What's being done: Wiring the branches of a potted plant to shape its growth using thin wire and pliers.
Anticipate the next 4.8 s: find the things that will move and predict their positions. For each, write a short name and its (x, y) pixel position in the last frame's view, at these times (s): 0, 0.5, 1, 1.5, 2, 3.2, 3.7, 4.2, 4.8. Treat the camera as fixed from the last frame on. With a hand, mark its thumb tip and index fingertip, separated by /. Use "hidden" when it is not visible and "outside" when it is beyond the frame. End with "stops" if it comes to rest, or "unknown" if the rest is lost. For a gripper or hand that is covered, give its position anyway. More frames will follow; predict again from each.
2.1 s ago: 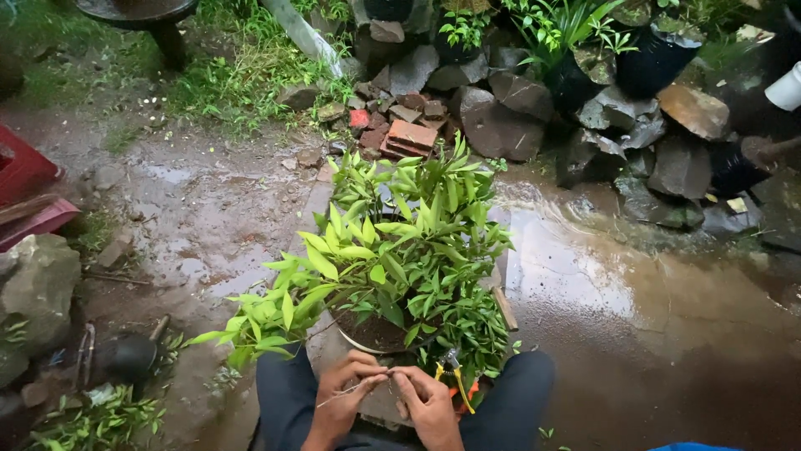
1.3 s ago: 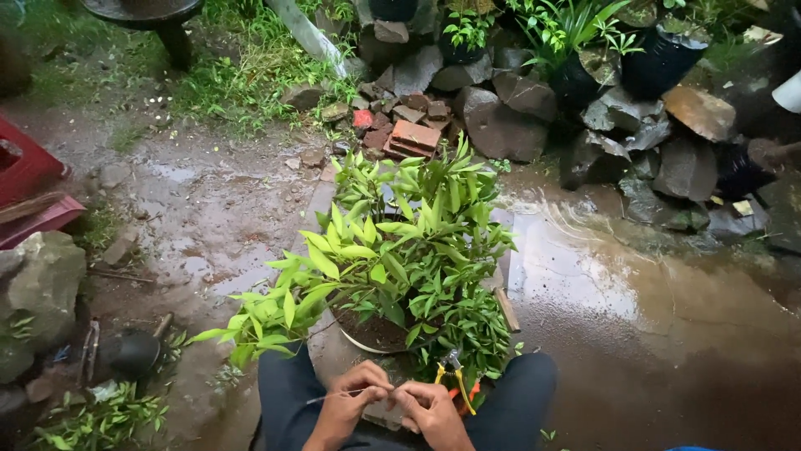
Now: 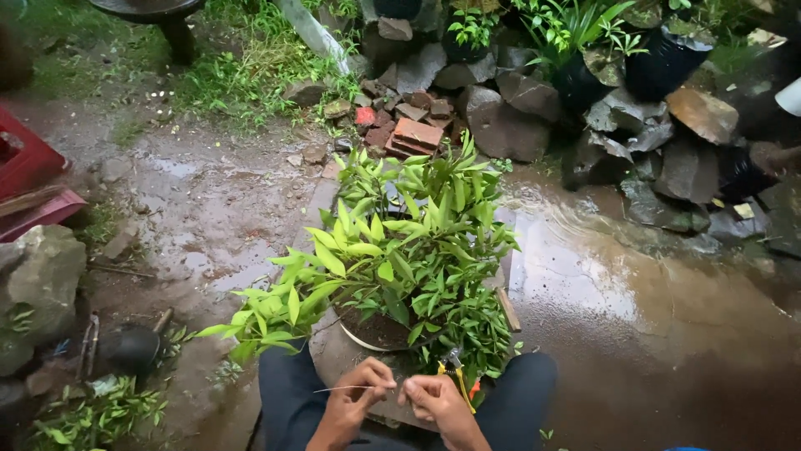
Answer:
thin silver wire: (379, 386) (386, 378) (387, 375) (386, 375) (383, 380) (394, 374) (397, 369) (391, 336) (416, 338)
left hand: (382, 383)/(392, 389) (369, 376)/(378, 368) (369, 375)/(378, 366) (375, 374)/(382, 377) (372, 375)/(379, 382) (384, 372)/(390, 372) (391, 369)/(397, 367) (380, 329)/(383, 327) (409, 337)/(412, 334)
right hand: (405, 379)/(403, 406) (409, 376)/(404, 400) (398, 379)/(393, 383) (402, 379)/(398, 391) (397, 383)/(390, 397) (409, 382)/(403, 373) (418, 377)/(405, 359) (430, 356)/(416, 352) (435, 348)/(427, 334)

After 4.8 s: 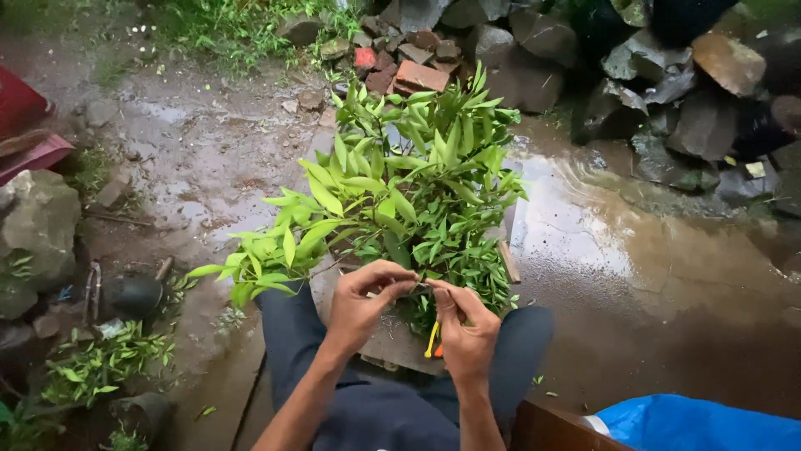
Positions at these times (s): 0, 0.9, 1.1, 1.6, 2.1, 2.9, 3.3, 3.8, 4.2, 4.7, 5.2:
thin silver wire: (419, 283) (414, 288) (414, 291) (410, 286) (400, 292) (413, 301) (399, 304) (398, 306) (397, 299) (400, 299) (407, 299)
left hand: (412, 282)/(416, 279) (413, 290)/(416, 286) (410, 287)/(416, 291) (409, 284)/(420, 293) (419, 301)/(419, 296) (416, 305)/(410, 301) (411, 304)/(405, 304) (409, 307)/(409, 305) (401, 299)/(402, 304) (406, 301)/(407, 308) (405, 298)/(391, 320)
right hand: (439, 293)/(431, 280) (434, 296)/(416, 292) (432, 296)/(416, 299) (433, 291)/(418, 305) (430, 293)/(422, 300) (423, 301)/(420, 305) (422, 301)/(426, 314) (423, 303)/(430, 315) (417, 299)/(417, 298) stops

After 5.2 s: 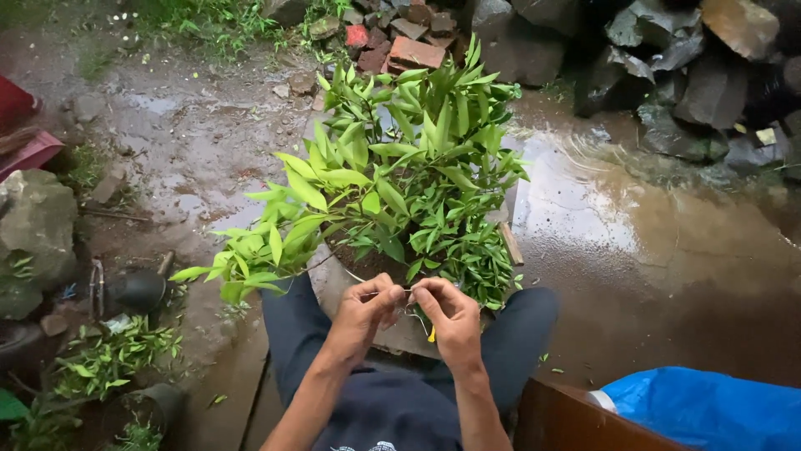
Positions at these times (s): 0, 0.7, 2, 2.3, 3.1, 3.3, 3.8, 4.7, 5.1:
thin silver wire: (403, 291) (399, 291) (408, 301) (409, 299) (392, 308) (392, 306) (401, 303) stops
left hand: (401, 289)/(388, 313) (381, 289)/(382, 296) (402, 295)/(409, 303) (405, 298)/(406, 301) (396, 308)/(392, 303) (397, 305)/(393, 305) (387, 296)/(399, 304) (400, 301)/(408, 300) (394, 297)/(403, 299)
right hand: (418, 292)/(411, 292) (431, 292)/(428, 291) (435, 298)/(429, 310) (428, 306)/(424, 309) (420, 310)/(411, 314) (421, 308)/(412, 313) (423, 302)/(416, 316) (420, 302)/(410, 311) (417, 304)/(415, 295)

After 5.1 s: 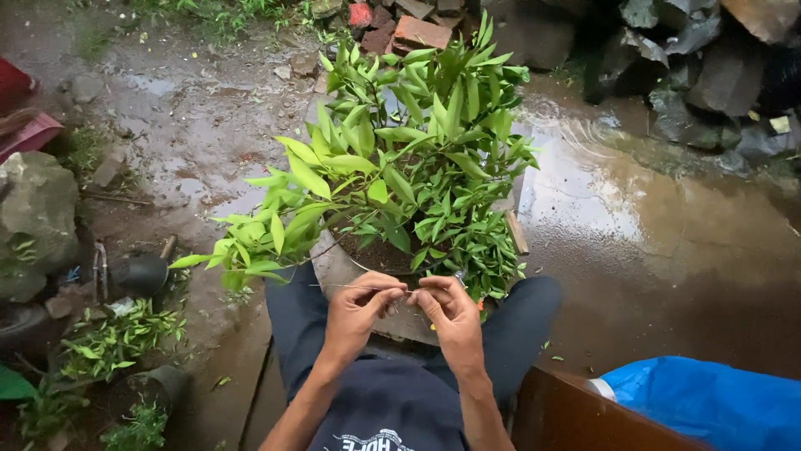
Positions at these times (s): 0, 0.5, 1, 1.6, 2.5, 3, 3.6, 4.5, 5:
left hand: (398, 287)/(406, 289) (387, 284)/(393, 294) (395, 290)/(403, 291) (403, 297)/(403, 294) (396, 287)/(398, 292) (399, 291)/(401, 297) (392, 291)/(396, 296) (388, 289)/(391, 300) (398, 295)/(397, 287)
right hand: (421, 294)/(419, 285) (411, 302)/(406, 309) (415, 293)/(406, 294) stops

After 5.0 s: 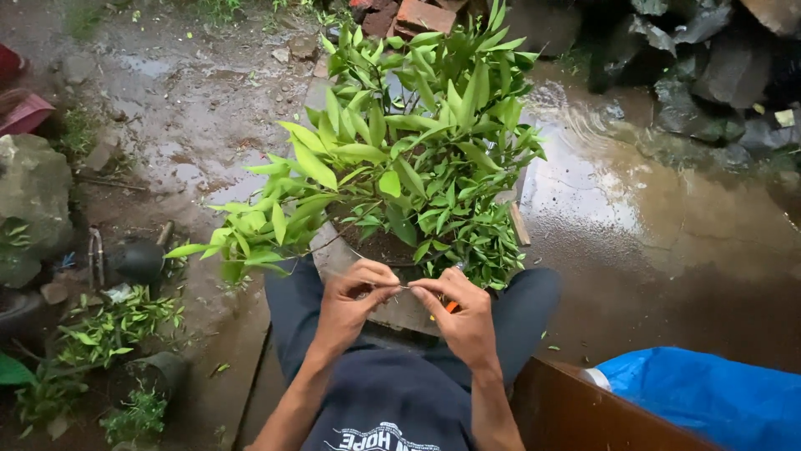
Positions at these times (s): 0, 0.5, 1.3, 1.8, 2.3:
thin silver wire: (399, 286) (394, 278) (386, 282) (361, 277) (367, 286)
left hand: (400, 288)/(399, 280) (397, 281)/(396, 273) (338, 269)/(347, 270) (314, 263)/(331, 265) (399, 283)/(400, 281)
right hand: (414, 286)/(409, 284) (418, 282)/(413, 278) (435, 286)/(431, 285) (424, 287)/(420, 285) (418, 284)/(412, 281)

